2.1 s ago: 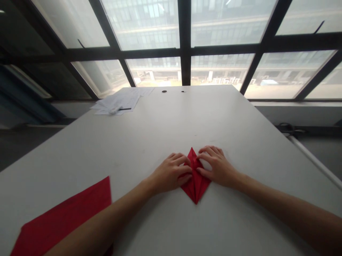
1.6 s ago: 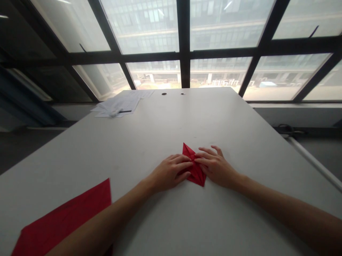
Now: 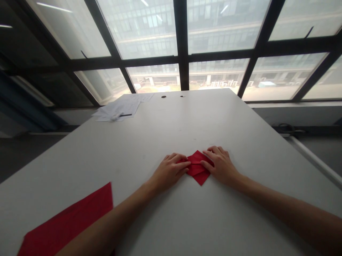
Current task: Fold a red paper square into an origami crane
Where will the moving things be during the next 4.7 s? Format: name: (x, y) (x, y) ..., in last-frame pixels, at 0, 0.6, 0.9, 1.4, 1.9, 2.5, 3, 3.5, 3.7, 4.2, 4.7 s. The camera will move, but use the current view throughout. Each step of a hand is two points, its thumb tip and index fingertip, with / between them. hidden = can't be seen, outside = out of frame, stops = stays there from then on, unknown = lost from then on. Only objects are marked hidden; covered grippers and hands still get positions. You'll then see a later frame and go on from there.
folded red origami paper: (197, 166) (196, 167) (196, 168) (197, 169) (196, 169) (198, 167) (200, 169) (208, 146) (208, 140) (192, 159) (195, 162)
left hand: (187, 169)/(192, 165) (187, 169)/(188, 157) (188, 170)/(191, 167) (188, 167)/(190, 168) (187, 167)/(190, 157) (190, 171)/(195, 161) (192, 178)/(195, 174) (175, 155)/(180, 147) (173, 153)/(177, 146) (189, 172)/(193, 158) (186, 166)/(192, 165)
right hand: (203, 161)/(202, 154) (205, 164)/(202, 156) (205, 163)/(201, 154) (206, 164)/(206, 164) (205, 164)/(203, 160) (207, 158)/(206, 159) (205, 158)/(206, 160) (219, 140)/(218, 140) (215, 148)/(212, 146) (201, 171)/(195, 172) (208, 158)/(199, 157)

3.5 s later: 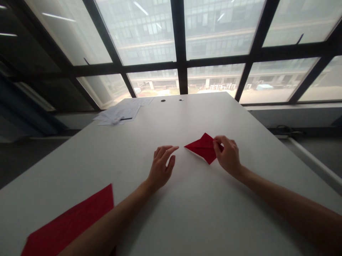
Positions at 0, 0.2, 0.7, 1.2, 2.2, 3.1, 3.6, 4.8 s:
folded red origami paper: (206, 148) (205, 141) (190, 160) (193, 163) (190, 165) (190, 172) (194, 173) (192, 177)
left hand: (174, 157)/(179, 149) (172, 154)/(176, 147) (187, 172)/(191, 159) (184, 168)/(190, 166) (179, 163)/(186, 159) (184, 162)/(182, 170) (185, 167)/(188, 169) (186, 168)/(182, 175)
right hand: (216, 142)/(215, 141) (212, 149)/(209, 147) (198, 171)/(193, 172) (206, 159)/(197, 158) (202, 162)/(195, 162) (197, 163)/(199, 165) (199, 161)/(202, 165) (198, 169)/(195, 169)

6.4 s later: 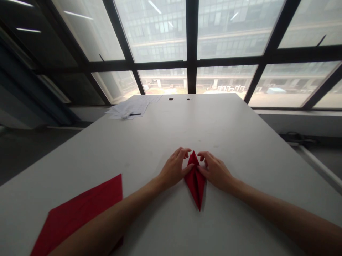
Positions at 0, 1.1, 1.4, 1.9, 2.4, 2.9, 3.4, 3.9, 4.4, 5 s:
folded red origami paper: (196, 179) (193, 177) (194, 180) (193, 181) (197, 181) (195, 175) (194, 167) (199, 170) (193, 180) (191, 184)
left hand: (192, 164)/(193, 152) (190, 161)/(188, 162) (188, 163)/(188, 161) (190, 170)/(189, 171) (196, 177)/(203, 169) (192, 169)/(194, 162) (183, 153)/(181, 145) (188, 160)/(186, 143) (187, 153)/(190, 158) (189, 156)/(191, 159)
right hand: (201, 167)/(197, 157) (200, 165)/(197, 160) (199, 169)/(196, 157) (198, 178)/(199, 173) (199, 173)/(203, 169) (201, 173)/(195, 174) (205, 169)/(198, 169) (195, 158)/(193, 159) (189, 156)/(188, 161) (190, 157)/(191, 166)

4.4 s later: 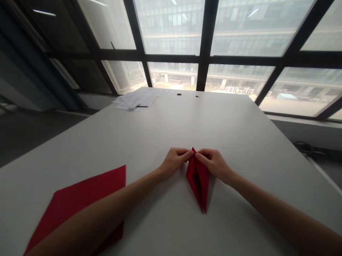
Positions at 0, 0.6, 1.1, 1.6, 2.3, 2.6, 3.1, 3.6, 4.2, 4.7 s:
folded red origami paper: (198, 179) (196, 184) (199, 185) (202, 189) (202, 188) (203, 190) (202, 190) (202, 187) (203, 188) (202, 185)
left hand: (194, 151)/(196, 156) (196, 155)/(197, 158) (196, 155)/(196, 158) (197, 157)/(197, 160) (197, 158)/(196, 160) (198, 158)/(195, 160) (196, 157)/(193, 160) (197, 156)/(197, 159) (193, 150)/(191, 159) (197, 154)/(191, 160)
right hand: (196, 155)/(194, 159) (197, 155)/(197, 165) (197, 156)/(196, 162) (198, 156)/(199, 167) (197, 157)/(198, 167) (198, 157)/(203, 167) (194, 161)/(194, 166) (197, 161)/(194, 164) (195, 163)/(193, 167) (194, 163)/(192, 166)

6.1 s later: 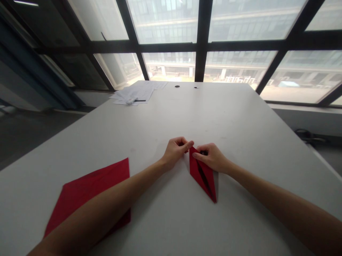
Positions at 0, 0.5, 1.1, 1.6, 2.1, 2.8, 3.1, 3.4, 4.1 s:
folded red origami paper: (202, 174) (202, 171) (199, 175) (201, 174) (199, 171) (199, 166) (203, 155) (205, 155) (202, 154)
left hand: (194, 142)/(188, 148) (195, 144)/(196, 150) (197, 146)/(195, 151) (195, 144)/(193, 150) (197, 145)/(195, 150) (194, 145)/(193, 148) (213, 184)/(210, 159) stops
right hand: (195, 154)/(197, 160) (196, 151)/(196, 156) (195, 152)/(196, 159) (194, 152)/(194, 158) (196, 150)/(194, 155) (198, 146)/(197, 151) (204, 142)/(204, 148) (208, 137)/(208, 133) (208, 144)/(208, 141)

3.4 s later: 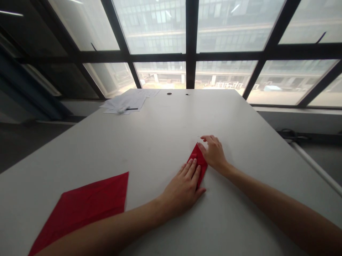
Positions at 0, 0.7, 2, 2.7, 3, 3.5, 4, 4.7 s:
folded red origami paper: (198, 161) (195, 161) (189, 155) (190, 160) (186, 154) (186, 155) (185, 159) (186, 160)
left hand: (206, 190)/(202, 166) (207, 191)/(202, 164) (189, 150)/(186, 142) (192, 153)/(193, 153) (186, 147)/(189, 147) (187, 149)/(190, 151) (186, 148)/(191, 148) (185, 147)/(189, 146)
right hand: (200, 143)/(200, 139) (200, 150)/(200, 147) (196, 145)/(197, 137) (193, 149)/(195, 154) (191, 150)/(192, 156) (191, 151)/(194, 158) (190, 154)/(193, 161) (190, 153)/(193, 161)

